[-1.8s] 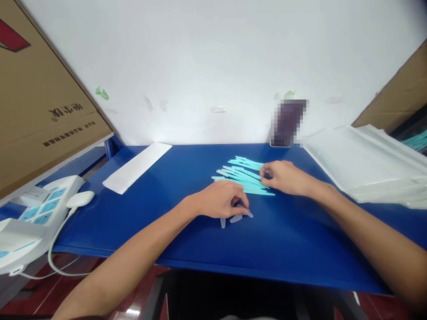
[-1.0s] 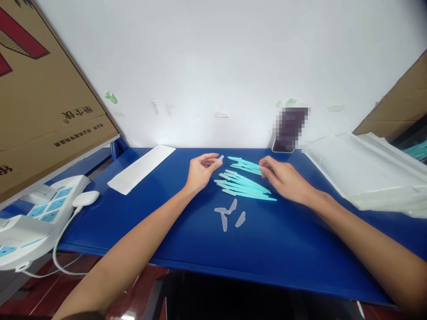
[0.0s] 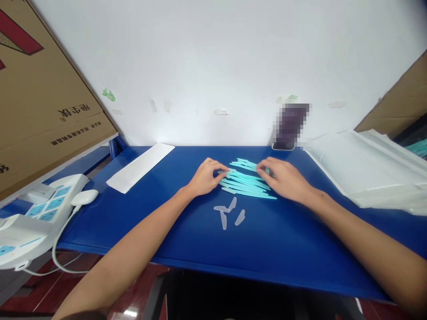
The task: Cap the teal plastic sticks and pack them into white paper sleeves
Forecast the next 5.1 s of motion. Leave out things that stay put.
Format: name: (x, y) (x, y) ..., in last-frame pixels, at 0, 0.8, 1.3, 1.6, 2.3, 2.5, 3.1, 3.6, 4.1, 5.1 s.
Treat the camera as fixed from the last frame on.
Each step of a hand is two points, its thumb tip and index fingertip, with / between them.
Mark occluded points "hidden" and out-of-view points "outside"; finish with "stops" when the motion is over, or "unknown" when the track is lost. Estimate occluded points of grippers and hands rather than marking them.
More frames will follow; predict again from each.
clear plastic cap: (232, 204) (237, 202) (211, 153) (217, 157) (225, 170) hidden hidden hidden hidden hidden
clear plastic cap: (240, 218) (240, 218) (240, 218) (240, 218) (240, 218) (240, 218) (246, 206) (224, 165) (225, 160) hidden
teal plastic stick: hidden (247, 165) (239, 163) (241, 162) (244, 173) hidden hidden hidden hidden hidden
left hand: (228, 174)/(231, 173) (238, 203)/(233, 201) (214, 151)/(214, 150) (215, 154)/(214, 156) (222, 167)/(221, 169) (229, 176)/(226, 176) (247, 212)/(235, 210) (222, 171)/(221, 172) (222, 163)/(224, 164) (223, 164)/(223, 168)
right hand: (259, 171)/(258, 174) (264, 167)/(266, 174) (262, 166)/(263, 171) (262, 167)/(263, 171) (262, 168)/(259, 170) (268, 166)/(263, 164) (271, 160)/(270, 164) (266, 162)/(270, 166) (265, 165)/(263, 166) (265, 167)/(264, 169)

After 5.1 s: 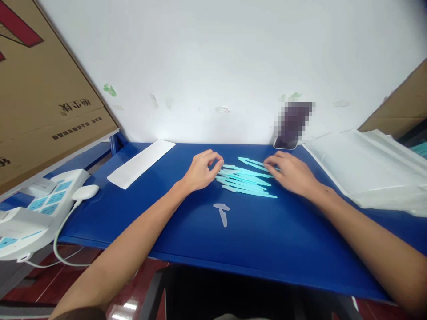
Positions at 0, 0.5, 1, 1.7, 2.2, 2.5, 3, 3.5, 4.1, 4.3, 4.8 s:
clear plastic cap: (221, 206) (221, 206) (222, 194) (219, 170) hidden hidden hidden hidden hidden hidden hidden
clear plastic cap: (223, 219) (223, 219) (223, 219) (223, 219) (223, 219) (223, 219) (241, 202) (216, 155) (220, 158) (225, 164) hidden
teal plastic stick: (254, 162) (254, 160) (244, 159) (240, 169) (239, 170) hidden hidden hidden hidden hidden hidden
teal plastic stick: hidden hidden hidden (250, 160) (250, 160) (250, 160) (253, 161) (248, 155) (243, 160) (242, 164) hidden
left hand: (223, 161)/(223, 166) (221, 205)/(216, 202) (216, 196)/(215, 196) (217, 173)/(219, 175) (224, 173)/(224, 174) (226, 176)/(225, 173) (242, 204)/(237, 202) (217, 151)/(210, 151) (222, 152)/(213, 159) (226, 156)/(215, 163) (190, 144)/(190, 148)
right hand: (266, 165)/(264, 168) (266, 166)/(268, 170) (262, 164)/(258, 165) (259, 169)/(251, 168) (254, 171)/(247, 171) (264, 164)/(260, 159) (270, 164)/(271, 170) (269, 158)/(269, 164) (263, 164)/(262, 167) (258, 165)/(256, 169) (254, 171)/(255, 173)

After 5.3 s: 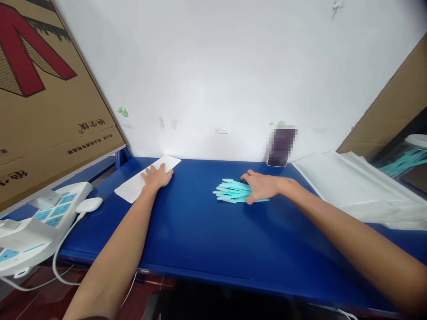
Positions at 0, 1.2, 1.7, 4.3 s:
white paper sleeve: (147, 179) (184, 165) (186, 171) (196, 174)
bunch of teal plastic sticks: (239, 191) (233, 201) (231, 192) (232, 194)
left hand: (174, 169)/(164, 163) (185, 148)/(188, 144) (170, 152)/(186, 155) (186, 164)/(192, 161)
right hand: (247, 205)/(240, 182) (242, 202)/(241, 202) (235, 199)/(239, 198) (231, 202)/(235, 204)

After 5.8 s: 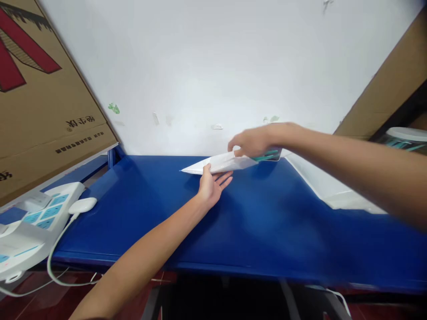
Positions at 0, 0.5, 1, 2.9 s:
white paper sleeve: (223, 163) (291, 135) hidden (301, 178)
left hand: (211, 164)/(219, 163) (243, 163)/(273, 194) (199, 158)/(205, 165) (199, 176)/(199, 181)
right hand: (237, 152)/(232, 152) (314, 75)/(313, 94) unknown

